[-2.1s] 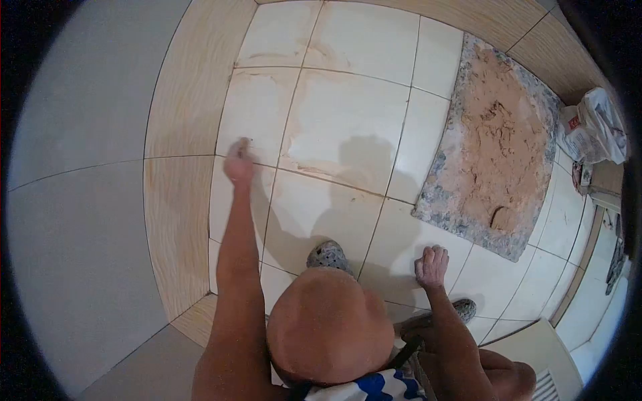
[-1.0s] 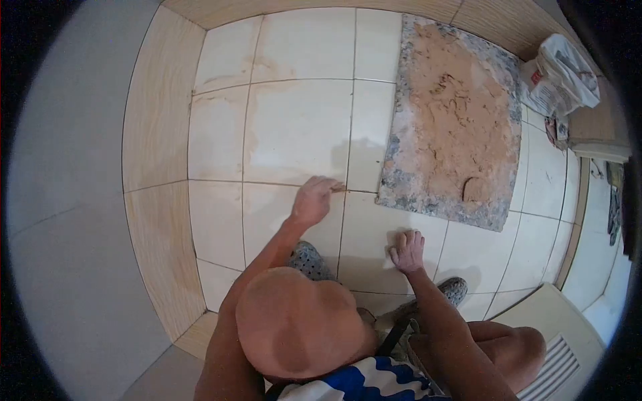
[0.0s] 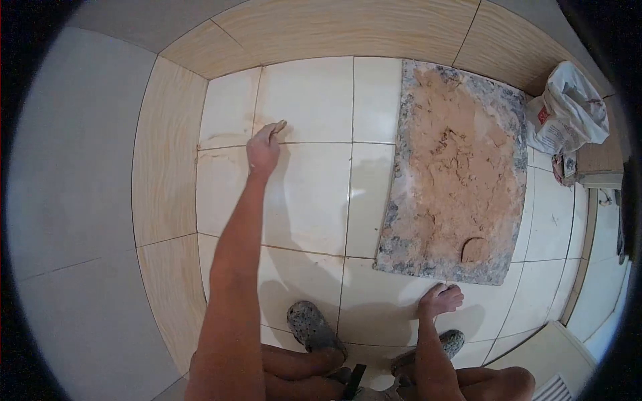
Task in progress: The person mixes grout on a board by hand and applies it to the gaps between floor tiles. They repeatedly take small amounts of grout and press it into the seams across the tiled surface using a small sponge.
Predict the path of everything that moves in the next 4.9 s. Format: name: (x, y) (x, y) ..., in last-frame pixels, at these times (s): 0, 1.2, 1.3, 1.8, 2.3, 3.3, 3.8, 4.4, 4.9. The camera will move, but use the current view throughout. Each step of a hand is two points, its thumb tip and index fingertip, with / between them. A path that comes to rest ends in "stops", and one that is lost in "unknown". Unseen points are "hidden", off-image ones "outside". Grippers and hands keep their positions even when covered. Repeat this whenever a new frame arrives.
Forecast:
small grout-covered sponge: (280, 126) (279, 135) (279, 130) (321, 138) (346, 145) (323, 126) (340, 148) (355, 126) (362, 140)
left hand: (274, 134)/(275, 124) (281, 143)/(285, 133) (283, 139)/(285, 129) (321, 149)/(324, 137) (340, 152)/(349, 143) (321, 135)/(326, 123) (337, 151)/(339, 141) (352, 132)/(356, 125) (358, 145)/(361, 141)

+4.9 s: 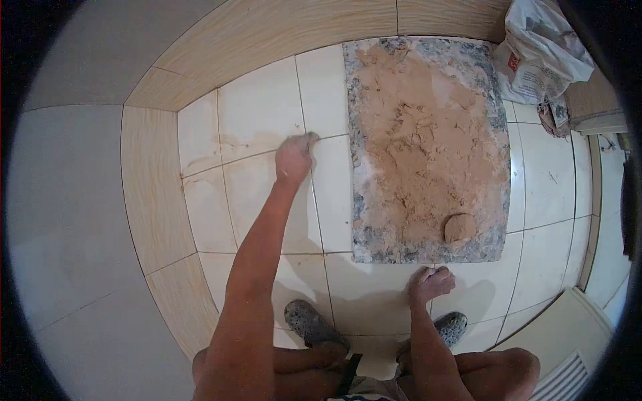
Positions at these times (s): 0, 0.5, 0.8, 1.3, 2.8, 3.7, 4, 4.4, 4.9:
small grout-covered sponge: (312, 138) (309, 135) (306, 121) (298, 131) (302, 108) (236, 143) (270, 156) (206, 166) (223, 145)
left hand: (309, 145)/(312, 140) (306, 145)/(309, 139) (300, 125)/(307, 121) (286, 130)/(295, 126) (293, 115)/(302, 107) (241, 153)/(243, 144) (268, 165)/(266, 153) (212, 168)/(208, 167) (228, 151)/(226, 151)

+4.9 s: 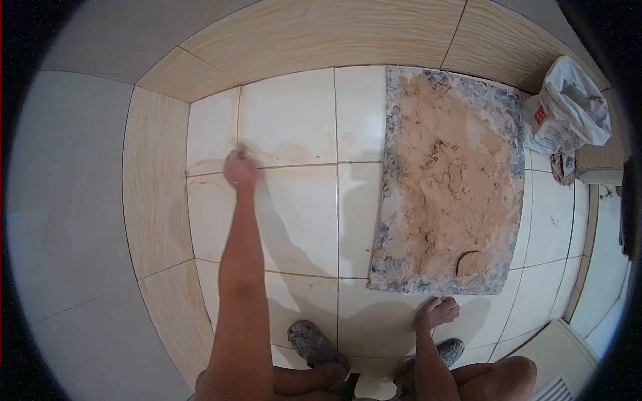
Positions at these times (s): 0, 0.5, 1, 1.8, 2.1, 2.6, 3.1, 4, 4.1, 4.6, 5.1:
small grout-covered sponge: (242, 150) (339, 167) (345, 172) (338, 172) (330, 181) (328, 186) (327, 185) (321, 197) (328, 197) (447, 193) (344, 201)
left hand: (248, 157)/(245, 157) (345, 180)/(341, 171) (338, 186)/(345, 174) (332, 180)/(333, 178) (328, 190)/(326, 186) (328, 194)/(330, 187) (322, 193)/(325, 188) (322, 202)/(314, 203) (330, 202)/(321, 202) (443, 196)/(448, 186) (336, 211)/(343, 201)

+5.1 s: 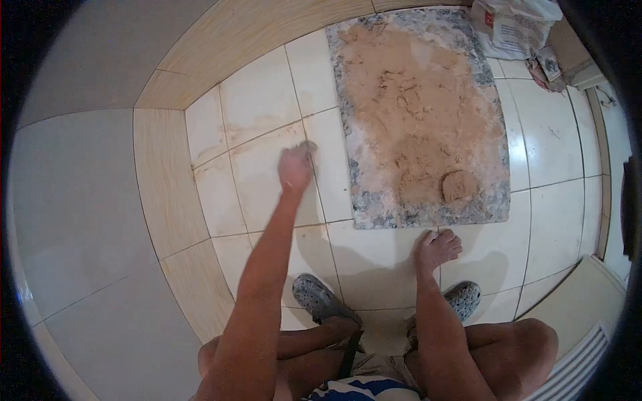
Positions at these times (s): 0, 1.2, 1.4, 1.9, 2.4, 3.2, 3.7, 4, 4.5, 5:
small grout-covered sponge: (310, 147) (301, 165) (324, 175) (317, 194) (382, 99) (293, 145) (294, 167) (324, 192) (327, 210) (320, 205)
left hand: (304, 158)/(309, 148) (305, 171)/(305, 168) (324, 183)/(322, 183) (304, 197)/(314, 188) (383, 110)/(386, 100) (291, 150)/(295, 142) (291, 175)/(297, 165) (326, 203)/(325, 197) (324, 218)/(326, 211) (321, 211)/(318, 209)

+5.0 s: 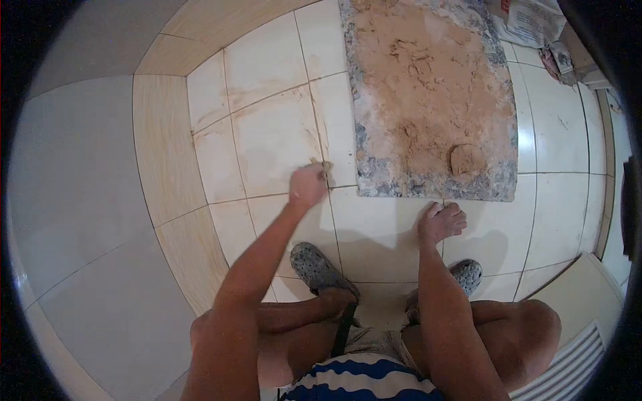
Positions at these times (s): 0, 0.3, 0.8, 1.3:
small grout-covered sponge: (324, 169) (330, 163) (306, 156) (321, 170)
left hand: (324, 175)/(321, 173) (329, 172)/(326, 172) (302, 168)/(304, 160) (319, 193)/(323, 184)

